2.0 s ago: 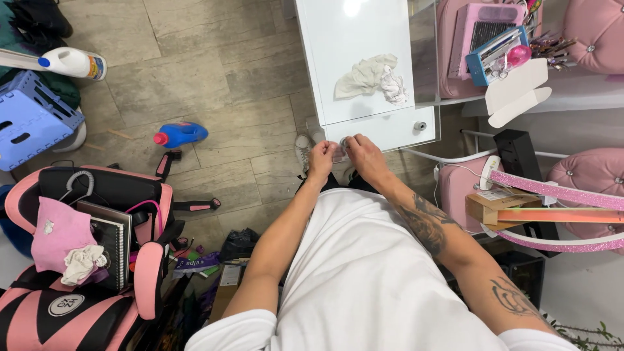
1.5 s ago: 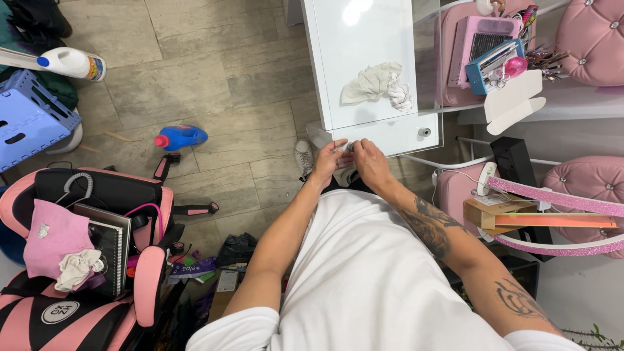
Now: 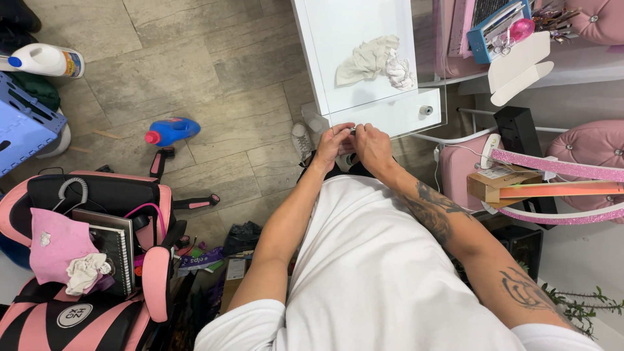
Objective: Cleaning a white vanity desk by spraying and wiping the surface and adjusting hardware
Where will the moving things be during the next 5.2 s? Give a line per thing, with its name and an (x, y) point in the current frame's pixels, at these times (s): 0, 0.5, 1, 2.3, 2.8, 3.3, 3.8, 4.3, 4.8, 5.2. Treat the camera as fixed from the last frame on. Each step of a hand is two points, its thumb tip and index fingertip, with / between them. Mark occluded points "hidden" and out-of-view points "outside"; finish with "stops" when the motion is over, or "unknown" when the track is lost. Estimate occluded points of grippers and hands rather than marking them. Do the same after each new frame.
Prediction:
round metal screw cap: hidden hidden hidden hidden hidden hidden hidden hidden (467, 167) (469, 148)
left hand: (349, 130)/(353, 124) (346, 126)/(353, 123) (345, 127)/(352, 123) (345, 126)/(351, 123) (338, 119)/(353, 122) (323, 122)/(332, 130) (357, 133)/(353, 131) (356, 127)/(353, 126) (349, 130)/(345, 127) (351, 126)/(341, 128)
right hand: (350, 137)/(361, 136) (354, 141)/(355, 133) (349, 137)/(360, 132) (350, 134)/(356, 132) (352, 134)/(363, 137) (354, 153)/(367, 149) (404, 171)/(408, 176) (459, 179)/(457, 184) (465, 167)/(469, 171) (466, 164)/(467, 170)

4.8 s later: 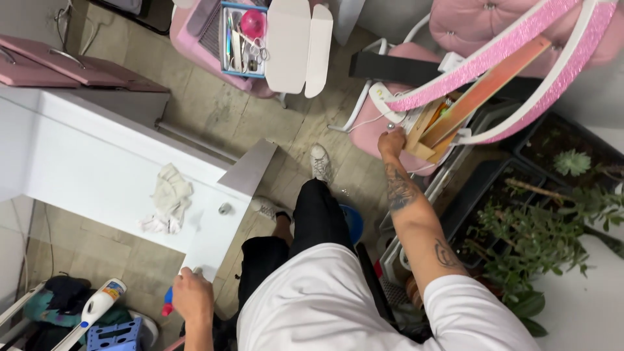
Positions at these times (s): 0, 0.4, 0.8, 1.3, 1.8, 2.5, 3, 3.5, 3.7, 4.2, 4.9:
round metal screw cap: (391, 127) (351, 137) (296, 151) (229, 206) (239, 204) (222, 215) (229, 210) (230, 208) (230, 207) (233, 204) hidden
left hand: (193, 278)/(190, 277) (190, 275)/(188, 280) (197, 271)/(199, 274) (201, 268)/(198, 268) (207, 266)/(202, 269) (200, 270)/(199, 270) (242, 220)/(224, 214) (234, 211)/(225, 206) (235, 212)/(226, 206) (237, 206)/(228, 209) (236, 207)/(229, 204)
right hand: (388, 131)/(398, 128) (390, 124)/(397, 127) (299, 151)/(301, 149) (229, 203)/(227, 196) (232, 201)/(234, 193) (220, 221)/(214, 214) (258, 195)/(262, 188) (254, 196)/(255, 197) (250, 199)/(253, 200) stops

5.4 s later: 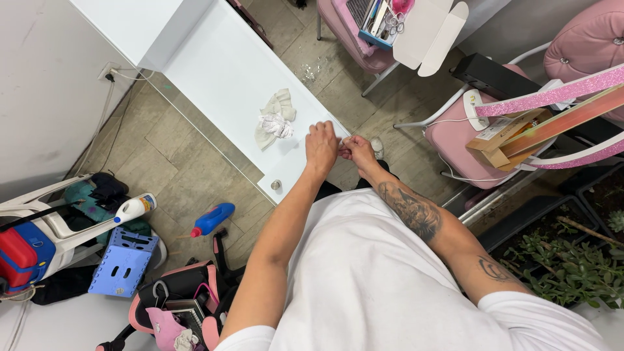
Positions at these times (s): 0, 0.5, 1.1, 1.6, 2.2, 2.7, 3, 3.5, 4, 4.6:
left hand: (334, 134)/(328, 128) (338, 134)/(328, 130) (335, 132)/(330, 133) (276, 163)/(271, 159) (247, 198)/(245, 199) (258, 175)/(264, 179) (257, 176)/(266, 182) stops
right hand: (343, 140)/(343, 142) (343, 135)/(342, 138) (345, 136)/(343, 138) (332, 137)/(330, 134) (337, 123)/(344, 121) (331, 124)/(347, 130) (336, 128)/(348, 134) (337, 123)/(348, 132) (337, 130)/(350, 126) (336, 128)/(351, 129)

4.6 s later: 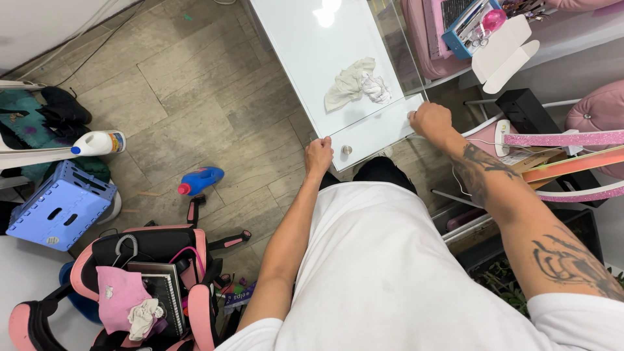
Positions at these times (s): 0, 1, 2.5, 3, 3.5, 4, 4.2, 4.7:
crumpled white paper towel: (373, 86) (366, 82) (407, 109) (349, 13) (277, 67) (209, 118) (175, 120) (188, 130)
off-white wiping cloth: (348, 84) (348, 84) (348, 84) (348, 84) (348, 84) (348, 84) (348, 84) outside
left hand: (328, 139)/(332, 150) (307, 152)/(310, 159) (215, 92)/(213, 111) (226, 57)/(217, 72) (198, 21)/(188, 29) (277, 69)/(293, 56) (327, 93)/(345, 66) (302, 10)/outside
right hand: (415, 116)/(425, 121) (354, 100)/(354, 80) (407, 106)/(423, 94) (348, 16)/outside outside (210, 114)/(221, 118) (179, 120)/(186, 123) (192, 130)/(201, 133)

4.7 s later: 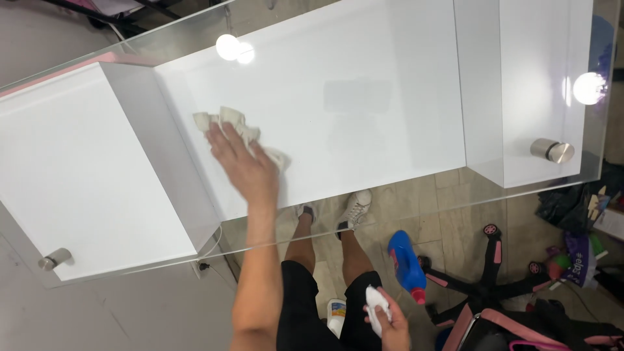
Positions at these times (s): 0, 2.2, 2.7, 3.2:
crumpled white paper towel: (377, 308) hidden hidden (421, 222)
off-white wiping cloth: (237, 135) (263, 257) (287, 258) (287, 280)
left hand: (258, 142)/(235, 122) (257, 257)/(256, 245) (279, 255)/(279, 244) (281, 275)/(280, 262)
right hand: (377, 303)/(380, 288) (241, 145)/(212, 131) (296, 135)/(278, 107) (425, 227)/(428, 212)

